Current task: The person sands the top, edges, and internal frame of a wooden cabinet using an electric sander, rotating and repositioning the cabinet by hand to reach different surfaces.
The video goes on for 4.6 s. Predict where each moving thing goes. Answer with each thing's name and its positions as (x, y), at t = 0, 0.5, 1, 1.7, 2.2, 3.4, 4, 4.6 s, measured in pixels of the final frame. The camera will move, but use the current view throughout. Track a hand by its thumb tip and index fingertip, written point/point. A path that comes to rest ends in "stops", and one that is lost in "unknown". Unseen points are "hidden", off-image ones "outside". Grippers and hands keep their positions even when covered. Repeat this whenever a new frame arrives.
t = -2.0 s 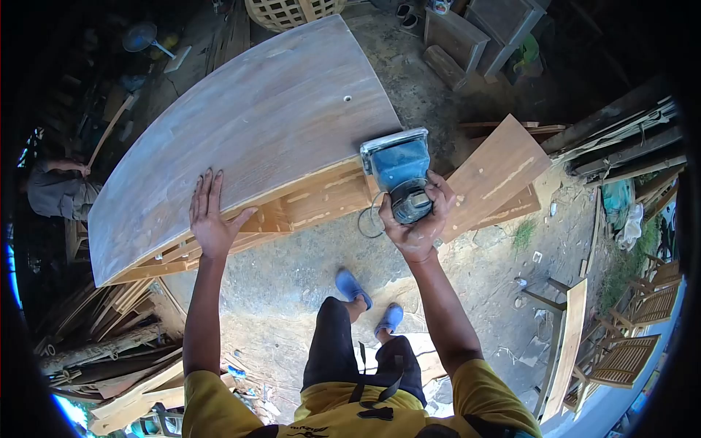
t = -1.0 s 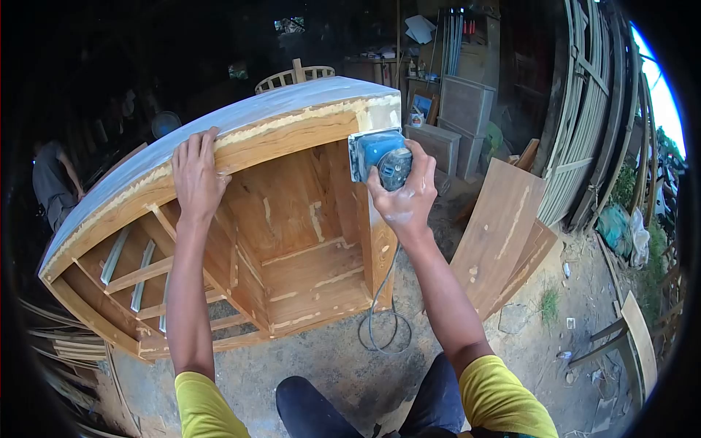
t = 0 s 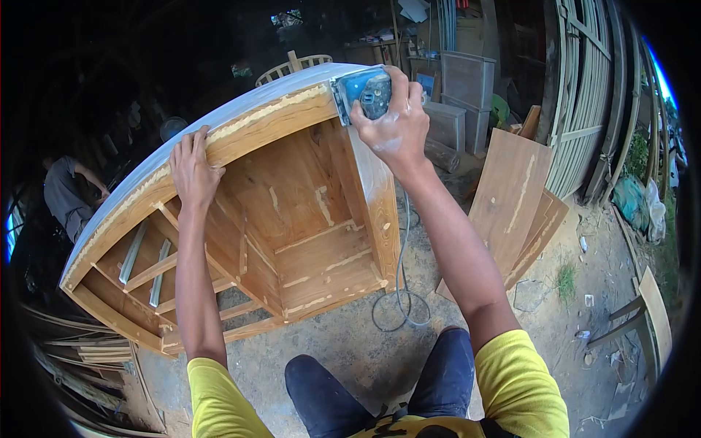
blue electric sander: (363, 95) (369, 146) (390, 244) (390, 173) (370, 92) (396, 258) (391, 197) (396, 165)
right hand: (359, 105)/(387, 70) (368, 162)/(394, 129) (386, 260)/(407, 243) (388, 190)/(412, 161) (364, 102)/(394, 65) (392, 266)/(418, 263) (372, 225)/(400, 190) (381, 191)/(409, 150)

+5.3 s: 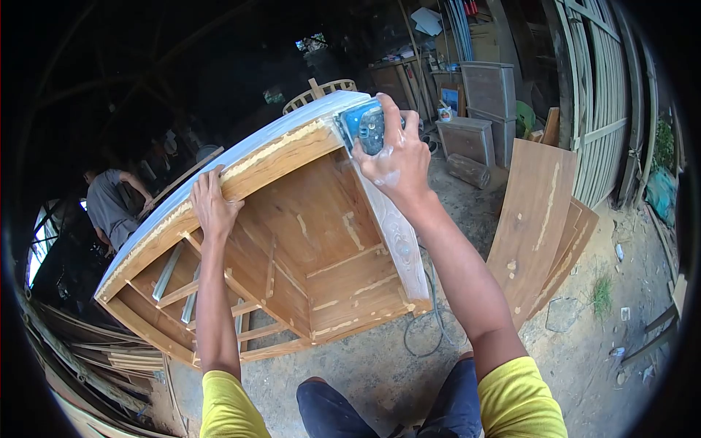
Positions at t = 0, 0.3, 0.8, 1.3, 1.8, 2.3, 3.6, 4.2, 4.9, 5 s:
blue electric sander: (363, 126) (377, 135) (376, 124) (296, 146) (280, 156) (357, 110) (322, 131) (357, 130) (203, 226) (210, 216)
left hand: (236, 200)/(220, 166) (236, 200)/(220, 167) (237, 201)/(222, 167) (236, 202)/(221, 167) (235, 202)/(220, 168) (236, 201)/(220, 167) (237, 200)/(221, 167) (217, 255)/(184, 252) (234, 263)/(216, 261) (235, 264)/(217, 260)
right hand: (364, 145)/(383, 98) (376, 152)/(396, 104) (373, 145)/(394, 97) (293, 178)/(294, 122) (277, 190)/(273, 135) (351, 124)/(381, 79) (318, 148)/(340, 101) (356, 135)/(391, 97) (210, 253)/(185, 218) (218, 245)/(195, 208)

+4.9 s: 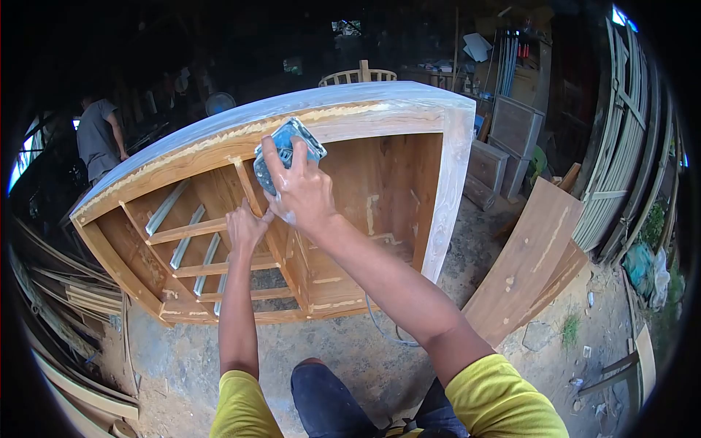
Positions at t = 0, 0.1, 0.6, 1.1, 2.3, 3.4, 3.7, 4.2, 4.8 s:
blue electric sander: (287, 153) (309, 145) (435, 110) (238, 134) (304, 129) (333, 124) (253, 150) (432, 116) (349, 94)
left hand: (270, 211)/(246, 204) (273, 212)/(247, 203) (269, 221)/(242, 223) stops
right hand: (277, 188)/(272, 136) (297, 180)/(300, 128) (436, 108)/(480, 94) (226, 164)/(229, 111) (292, 146)/(321, 99) (327, 132)/(363, 96) (237, 178)/(240, 130) (428, 119)/(466, 95) (332, 77)/(353, 45)

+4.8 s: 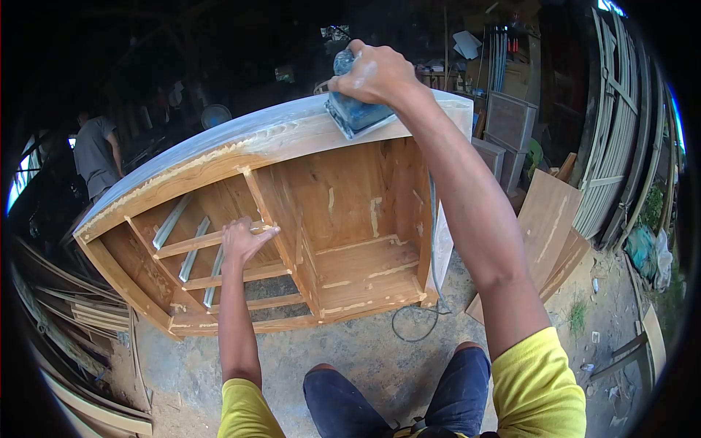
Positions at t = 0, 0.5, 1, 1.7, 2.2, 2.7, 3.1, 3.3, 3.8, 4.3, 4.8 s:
blue electric sander: (355, 101) (303, 113) (484, 96) (483, 106) (384, 132) (424, 128) (313, 149) (238, 168) (214, 177) (213, 174) (378, 142)
left hand: (277, 231)/(250, 231) (276, 231)/(251, 229) (275, 231)/(250, 227) (279, 228)/(256, 226) (278, 220)/(256, 220) (286, 229)/(262, 223) (221, 228)/(216, 237) (216, 227)/(214, 238) (217, 228)/(216, 236) stops
right hand: (338, 85)/(356, 53) (284, 105)/(296, 71) (485, 90)/(501, 67) (480, 108)/(508, 86) (360, 164)/(371, 110) (418, 132)/(451, 105) (311, 148)/(341, 116) (236, 169)/(250, 137) (216, 182)/(221, 148) (215, 184)/(214, 147) (376, 142)/(410, 113)

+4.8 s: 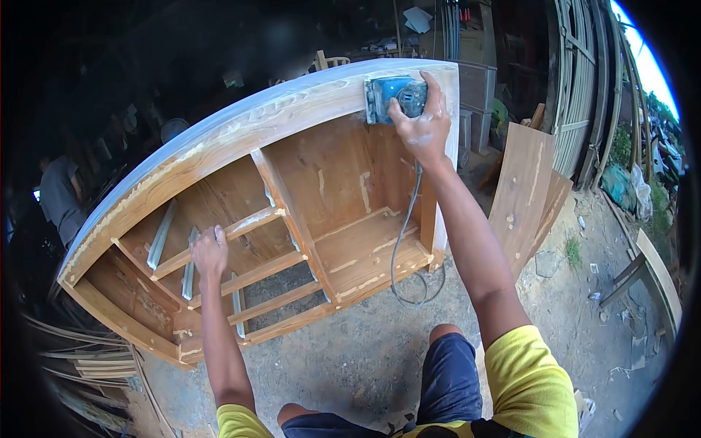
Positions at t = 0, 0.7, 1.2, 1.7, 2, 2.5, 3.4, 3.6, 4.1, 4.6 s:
blue electric sander: (396, 100) (314, 101) (141, 197) (155, 188) (145, 204) (211, 158) (213, 157) (314, 113) (368, 91) (135, 174)
right hand: (393, 100)/(424, 71) (305, 104)/(339, 63) (144, 228)/(122, 185) (159, 202)/(144, 162) (154, 225)/(129, 189) (213, 163)/(214, 121) (216, 165)/(213, 120) (311, 115)/(337, 72) (369, 82)/(411, 64) (133, 196)/(128, 148)

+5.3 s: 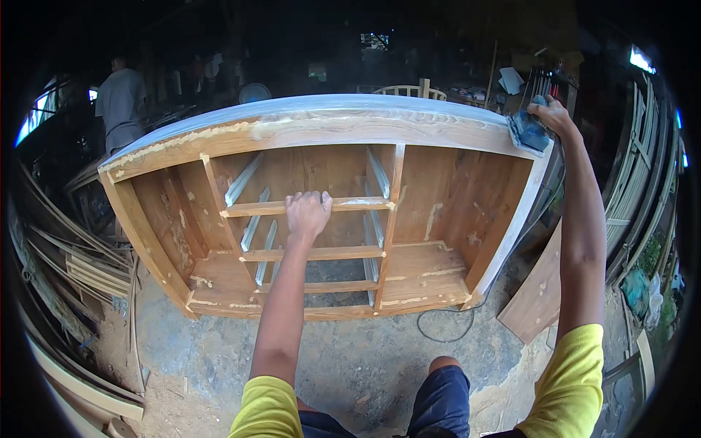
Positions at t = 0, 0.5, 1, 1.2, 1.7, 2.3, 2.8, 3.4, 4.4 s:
blue electric sander: (530, 127) (402, 95) (219, 120) (197, 132) (309, 116) (314, 133) (442, 140) (437, 138) (257, 145)
left hand: (323, 193)/(316, 203) (325, 193)/(317, 204) (328, 195)/(321, 204) (325, 196)/(326, 193) (324, 193)/(317, 202) (322, 197)/(315, 203) (323, 194)/(315, 201) (458, 162)/(424, 126) (283, 140)/(239, 130)
right hand: (531, 109)/(545, 97) (395, 81)/(400, 53) (198, 118)/(204, 80) (190, 138)/(191, 101) (299, 133)/(312, 87) (302, 153)/(315, 108) (438, 153)/(454, 117) (441, 164)/(426, 119) (476, 125)/(486, 114)

